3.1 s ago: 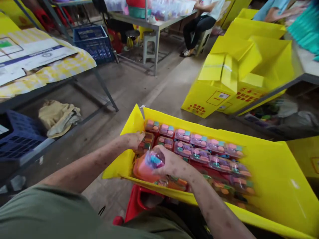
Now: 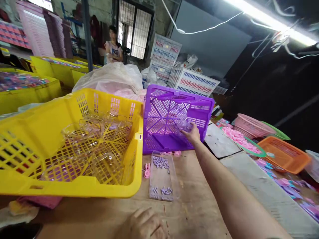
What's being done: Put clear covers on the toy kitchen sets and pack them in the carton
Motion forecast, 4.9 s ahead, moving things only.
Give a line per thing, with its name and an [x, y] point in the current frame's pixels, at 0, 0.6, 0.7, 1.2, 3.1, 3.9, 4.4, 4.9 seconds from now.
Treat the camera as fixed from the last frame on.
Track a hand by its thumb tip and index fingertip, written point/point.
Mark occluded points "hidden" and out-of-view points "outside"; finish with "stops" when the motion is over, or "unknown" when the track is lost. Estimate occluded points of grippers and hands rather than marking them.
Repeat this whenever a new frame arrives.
clear plastic cover: [184, 124] [182, 139] [181, 142] hidden hidden [184, 170] stops
left hand: [157, 225]/[160, 233] [152, 237]/outside [152, 237]/[161, 238] outside/[158, 231] outside [151, 232]/[167, 215] [145, 182]/[144, 166] [144, 171]/[146, 166]

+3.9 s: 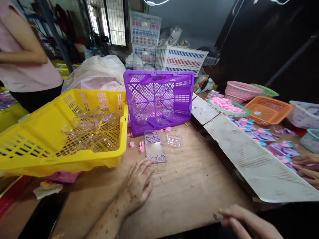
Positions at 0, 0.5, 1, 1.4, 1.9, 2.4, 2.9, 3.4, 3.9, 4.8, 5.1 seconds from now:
pink and purple toy kitchen set: hidden hidden hidden hidden [300, 227] [300, 227] [300, 227] [254, 220] outside outside [128, 234]
clear plastic cover: [174, 140] [174, 140] [174, 140] [174, 139] [179, 131] outside outside outside outside [182, 196] [172, 201]
left hand: [148, 181]/[158, 169] [143, 154]/[140, 143] [140, 147]/[142, 143] [144, 149]/[146, 149] [141, 148]/[146, 146] [147, 147]/[148, 143] [206, 217]/[200, 172] [199, 191]/[192, 159] [189, 220]/[179, 168] [166, 237]/[147, 184] outside/[146, 185]

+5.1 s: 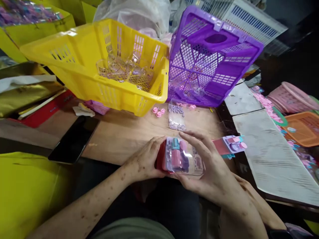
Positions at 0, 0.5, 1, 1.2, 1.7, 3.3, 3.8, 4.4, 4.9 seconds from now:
clear plastic cover: [187, 158] [181, 155] [182, 156] [182, 156] [181, 158] [188, 160] [181, 154] stops
left hand: [171, 179]/[169, 139] [171, 177]/[169, 138] [171, 177]/[169, 139] [170, 177]/[170, 141] [170, 177]/[171, 144] [172, 179]/[171, 144] [173, 180]/[172, 143] [172, 179]/[173, 149] [169, 178]/[172, 147]
right hand: [175, 169]/[179, 135] [175, 168]/[170, 134] [171, 168]/[169, 133] [173, 169]/[169, 134] [168, 135]/[177, 143] [168, 140]/[166, 134] [173, 153]/[171, 137] [174, 156]/[169, 144] [173, 154]/[172, 140]

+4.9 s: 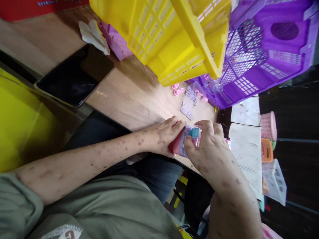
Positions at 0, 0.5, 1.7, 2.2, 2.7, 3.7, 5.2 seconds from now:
pink and purple toy kitchen set: [184, 141] [186, 140] [185, 142] [184, 141] [186, 143] [143, 93] [143, 93]
clear plastic cover: [193, 139] [191, 136] [193, 140] [192, 139] [196, 144] [153, 82] [153, 82]
pink and purple toy kitchen set: hidden hidden [228, 134] [228, 134] [223, 135] [216, 137] hidden
left hand: [171, 154]/[187, 129] [190, 129]/[191, 130] [183, 162]/[192, 128] [182, 161]/[192, 130] [183, 163]/[193, 125] [138, 132]/[149, 115] unknown
right hand: [189, 137]/[192, 123] [195, 137]/[188, 139] [191, 145]/[188, 135] [188, 140]/[190, 129] [212, 121]/[201, 114] [209, 137]/[216, 136] [225, 135]/[223, 117]

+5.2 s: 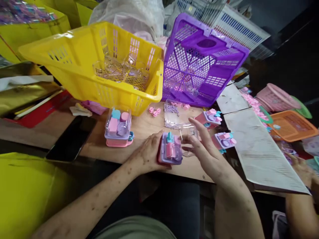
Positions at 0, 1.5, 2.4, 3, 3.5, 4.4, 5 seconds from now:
pink and purple toy kitchen set: hidden [171, 148] [174, 151] [173, 152] [164, 143] [142, 132] [142, 132]
clear plastic cover: [188, 138] [172, 145] [182, 149] [182, 150] [169, 140] [144, 125] [144, 125]
pink and purple toy kitchen set: [224, 141] [224, 141] [224, 141] [224, 141] [224, 141] [179, 157] [185, 157]
right hand: [189, 137]/[189, 122] [165, 144]/[168, 128] [163, 135]/[163, 132] [163, 136]/[160, 124] [165, 134]/[174, 121] [202, 152]/[203, 133] [176, 78]/[178, 80]

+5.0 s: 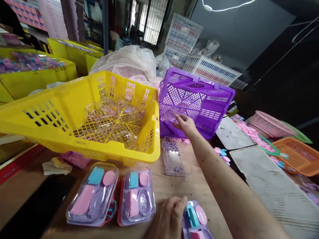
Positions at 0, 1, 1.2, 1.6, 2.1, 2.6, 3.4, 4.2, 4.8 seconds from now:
pink and purple toy kitchen set: [196, 223] [194, 229] [195, 232] [194, 224] [200, 218] [204, 227] [201, 226] [200, 224] outside
clear plastic cover: [172, 118] outside outside outside [197, 234] [201, 235] [200, 236] [212, 229] outside
left hand: [168, 221]/[183, 198] outside/[189, 208] outside/[189, 207] outside/[180, 197] outside/[182, 203] outside/[183, 210] outside/[183, 212] outside/[185, 209] outside/[190, 208]
right hand: [172, 116]/[174, 116] outside/[213, 202] outside/[206, 200] [188, 229]/[188, 196] [181, 227]/[185, 201] [187, 238]/[191, 209] [187, 233]/[189, 203] [189, 200]/[180, 184] [164, 195]/[167, 177]

